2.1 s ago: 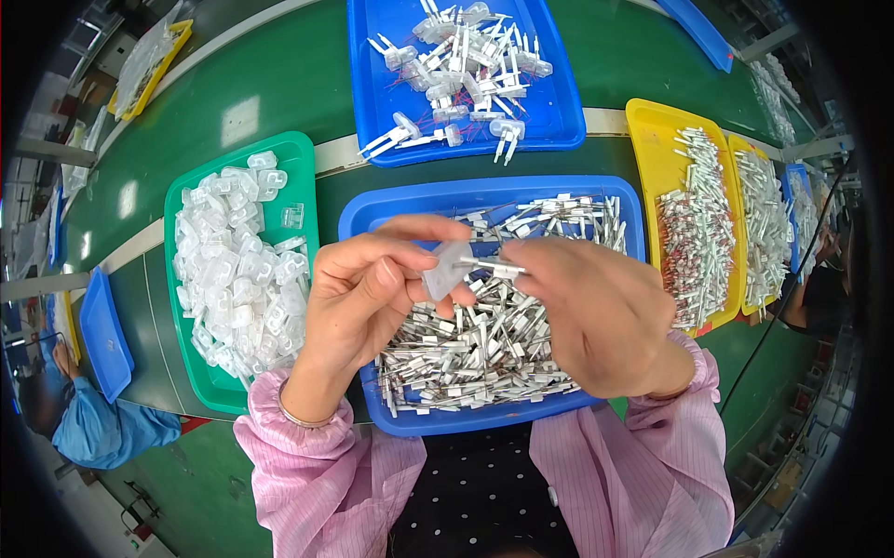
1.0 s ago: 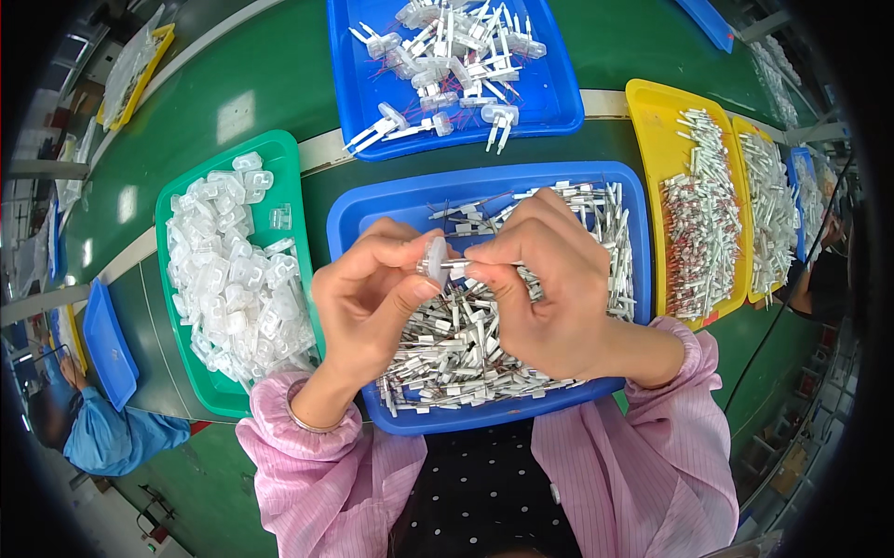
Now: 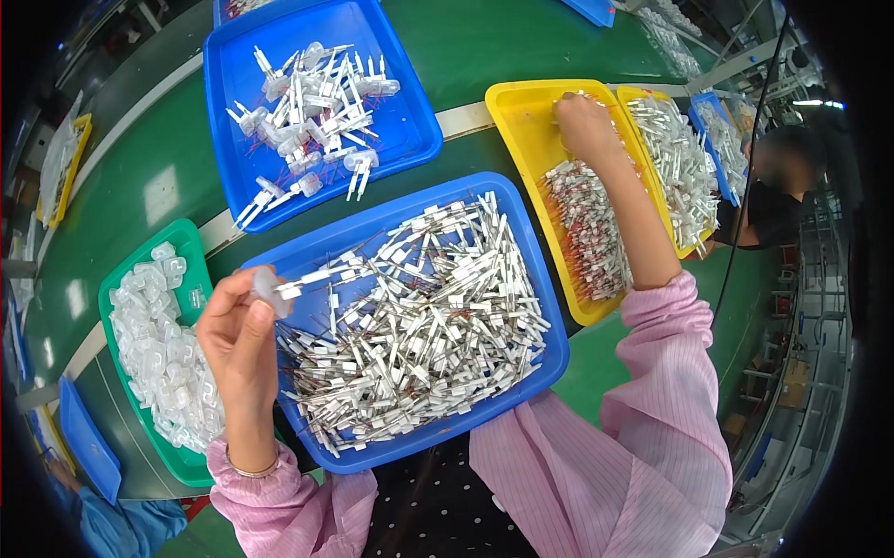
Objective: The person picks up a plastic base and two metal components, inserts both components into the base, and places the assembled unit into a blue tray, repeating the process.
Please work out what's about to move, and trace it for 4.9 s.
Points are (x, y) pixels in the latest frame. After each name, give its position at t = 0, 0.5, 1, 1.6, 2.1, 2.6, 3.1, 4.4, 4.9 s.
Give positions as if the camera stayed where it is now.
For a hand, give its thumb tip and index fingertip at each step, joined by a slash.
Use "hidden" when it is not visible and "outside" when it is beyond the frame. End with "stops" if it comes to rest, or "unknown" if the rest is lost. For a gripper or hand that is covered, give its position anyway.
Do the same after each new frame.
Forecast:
translucent plastic base: (271, 290) (276, 300) (281, 313) (285, 316) (278, 314) (282, 317) (296, 318) (281, 87) hidden
white metal pin with wire: (307, 282) (302, 284) (316, 300) (331, 306) (325, 308) (329, 309) (336, 297) (280, 50) hidden
white metal pin with red wire: hidden (467, 249) (380, 308) (386, 343) (379, 330) (326, 344) (345, 309) (290, 43) hidden
left hand: (260, 307)/(260, 271) (266, 319)/(277, 274) (279, 336)/(282, 287) (289, 342)/(279, 289) (281, 339)/(274, 288) (284, 343)/(276, 290) (298, 339)/(297, 297) (167, 277)/(169, 256) (184, 253)/(181, 227)
right hand: (572, 119)/(567, 116) (450, 250)/(448, 241) (390, 312)/(380, 301) (386, 344)/(371, 338) (373, 331)/(362, 321) (366, 357)/(343, 346) (341, 319)/(330, 313) (288, 59)/(311, 59) (358, 307)/(351, 304)

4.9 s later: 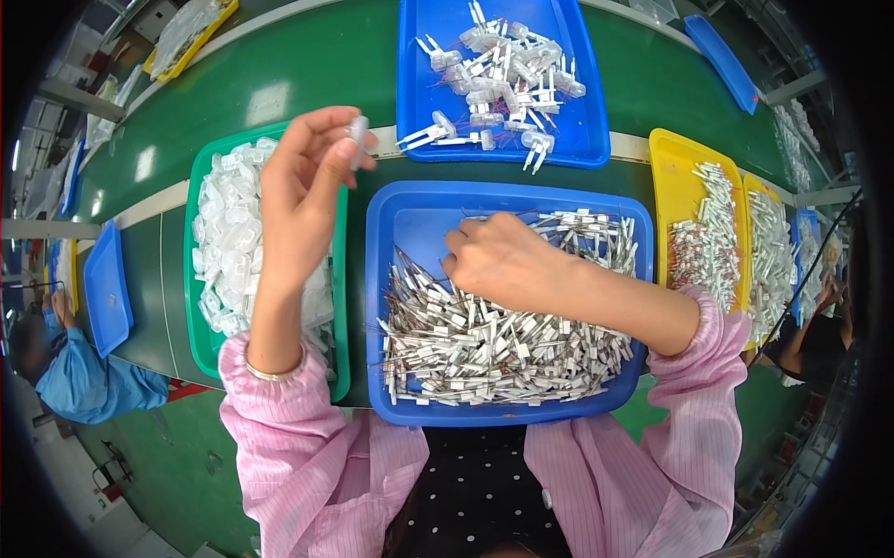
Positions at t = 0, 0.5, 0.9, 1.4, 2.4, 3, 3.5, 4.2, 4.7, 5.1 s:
translucent plastic base: (356, 141) (452, 220) (451, 237) (455, 244) (455, 281) (451, 241) (460, 248) (461, 256) (463, 256) (466, 266)
white metal pin with wire: hidden (553, 239) (559, 247) (521, 273) (500, 294) (491, 246) (496, 252) (506, 268) (510, 270) (506, 276)
white metal pin with red wire: hidden hidden hidden hidden hidden (705, 161) (580, 269) (527, 296) (529, 293) (537, 286)
left hand: (353, 139)/(357, 115) (433, 219)/(455, 173) (425, 236)/(460, 189) (438, 256)/(464, 208) (459, 297)/(459, 259) (448, 261)/(459, 227) (450, 267)/(472, 230) (454, 278)/(474, 235) (457, 278)/(475, 236) (460, 287)/(481, 243)
right hand: (483, 267)/(478, 262) (543, 244)/(545, 229) (548, 253)/(555, 240) (549, 284)/(551, 270) (567, 253)/(565, 239) (704, 159)/(704, 153) (585, 282)/(589, 258) (561, 314)/(563, 296) (564, 322)/(559, 302) (535, 304)/(538, 284)

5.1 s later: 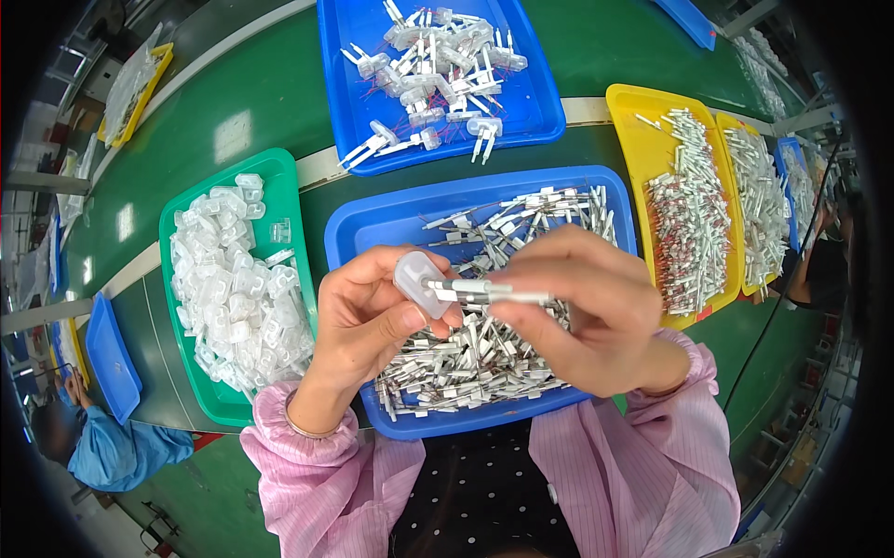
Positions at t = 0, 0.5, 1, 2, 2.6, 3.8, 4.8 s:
translucent plastic base: (423, 283) (423, 270) (407, 91) hidden hidden hidden hidden
white metal pin with wire: (468, 286) (477, 265) (446, 61) hidden hidden hidden hidden
white metal pin with red wire: (497, 296) (482, 269) (451, 67) hidden hidden hidden hidden
translucent plastic base: hidden hidden hidden hidden hidden (383, 253) (418, 266)
white metal pin with wire: hidden hidden hidden hidden (463, 220) (526, 233) (525, 248)
left hand: (421, 307)/(436, 255) (431, 297)/(422, 256) (291, 210)/(276, 191) (105, 362)/(101, 368) (183, 268)/(184, 250) (386, 257)/(411, 215) (394, 275)/(424, 216)
right hand: (500, 313)/(496, 296) (467, 284)/(470, 268) (442, 82)/(451, 89) (501, 225)/(482, 214) (485, 227)/(483, 219) (535, 235)/(531, 214) (531, 260)/(530, 235)

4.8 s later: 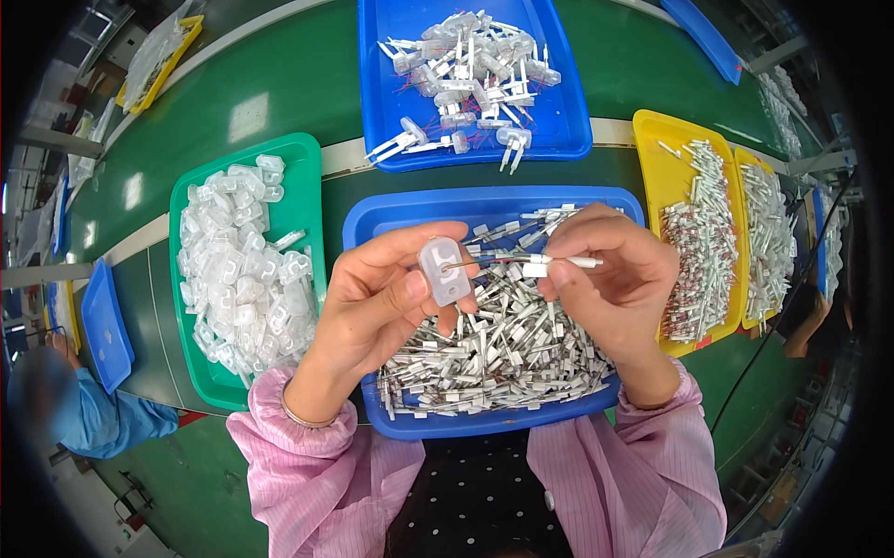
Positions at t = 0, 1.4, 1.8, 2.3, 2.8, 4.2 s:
translucent plastic base: (444, 271) (447, 303) (405, 265) (423, 268) (429, 272) (437, 278)
white metal pin with wire: (550, 264) (473, 306) (465, 265) (468, 271) (470, 279) (492, 288)
white metal pin with red wire: (670, 149) (670, 149) (664, 156) (652, 167) (556, 286) (506, 329)
left hand: (420, 276)/(454, 221) (461, 325)/(453, 291) (431, 289)/(431, 247) (419, 282)/(440, 236) (415, 288)/(444, 239) (436, 302)/(447, 248)
right hand: (553, 276)/(557, 251) (509, 305)/(507, 302) (655, 162)/(650, 151) (662, 165)/(661, 159) (564, 291)/(571, 274) (540, 350)/(535, 341)

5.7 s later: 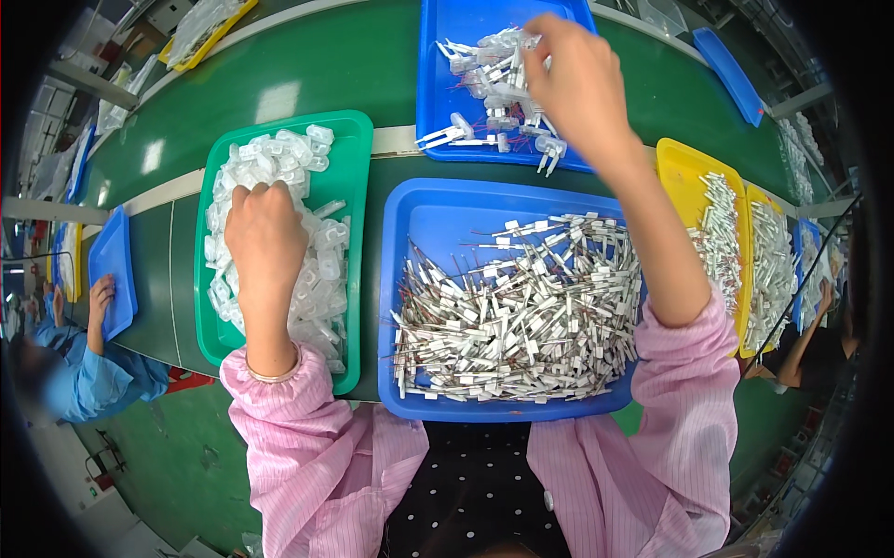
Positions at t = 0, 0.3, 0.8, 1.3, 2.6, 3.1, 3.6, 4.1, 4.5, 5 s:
translucent plastic base: hidden hidden (373, 171) (471, 204) (479, 223) (494, 246) (467, 218) (482, 212) stops
white metal pin with wire: hidden hidden (523, 216) (575, 215) (533, 235) (521, 245) (510, 227) (522, 221) (520, 212) (527, 219)
white metal pin with red wire: hidden hidden hidden hidden hidden hidden hidden (709, 162) (589, 221) (579, 227)
left hand: (288, 217)/(280, 206) (279, 204)/(272, 201) (329, 170)/(361, 147) (432, 215)/(456, 170) (452, 263)/(476, 214) (471, 282)/(474, 248) (444, 247)/(442, 214) (448, 235)/(458, 207) (447, 243)/(469, 205) (461, 256)/(469, 212)
right hand: (524, 75)/(528, 71) (523, 241)/(512, 234) (523, 231)/(522, 222) (544, 246)/(549, 221) (541, 282)/(558, 272) (514, 284)/(517, 277) (690, 185)/(687, 180) (705, 174)/(707, 169) (579, 271)/(577, 252) (575, 278)/(572, 253)

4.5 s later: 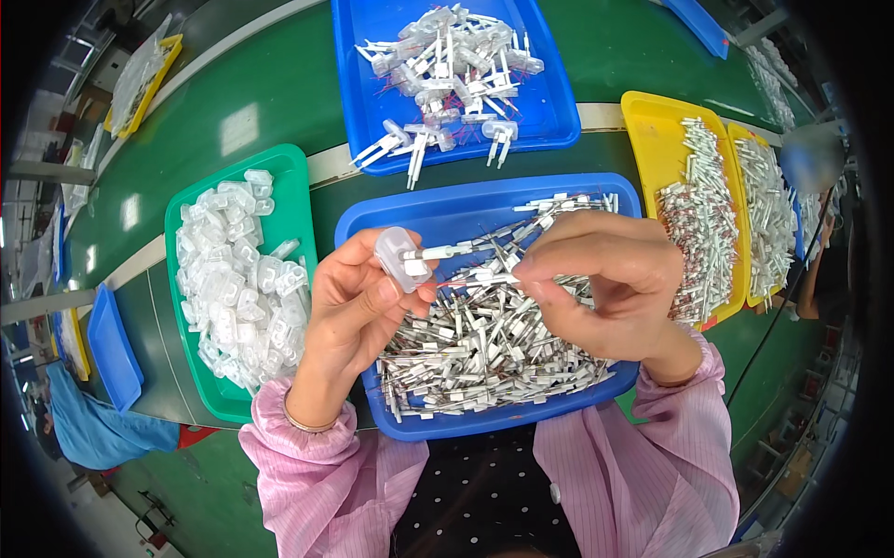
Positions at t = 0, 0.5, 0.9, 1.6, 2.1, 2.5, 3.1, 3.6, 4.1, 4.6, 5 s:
translucent plastic base: (402, 258) (394, 268) (394, 266) (391, 276) (379, 272) (424, 37) (425, 51) stops
white metal pin with wire: (437, 255) (439, 270) (443, 266) (436, 273) (422, 270) (436, 5) (427, 20) stops
white metal pin with red wire: (503, 278) (487, 292) (480, 309) (443, 278) (422, 282) (453, 3) (439, 19) stops
translucent plastic base: hidden hidden hidden hidden hidden hidden (316, 230) (362, 259) (375, 278) (387, 284) (401, 288)
white metal pin with wire: hidden hidden hidden hidden hidden hidden hidden (479, 259) (452, 278) (435, 291) (431, 287)
left hand: (390, 280)/(408, 229) (405, 292)/(407, 240) (403, 292)/(399, 237) (404, 298)/(406, 244) (415, 288)/(396, 236) (274, 250)/(267, 242) (303, 230)/(303, 207) (341, 275)/(355, 199) (358, 302)/(372, 222) (387, 304)/(394, 244) (404, 306)/(406, 260)
right hand: (539, 285)/(528, 271) (533, 296)/(520, 275) (518, 308)/(509, 285) (453, 287)/(446, 270) (445, 272)/(444, 279) (452, 10)/(478, 26) (475, 261)/(464, 253) (492, 272)/(481, 246) (488, 287)/(471, 261) (482, 299)/(459, 277) (461, 280)/(456, 271)

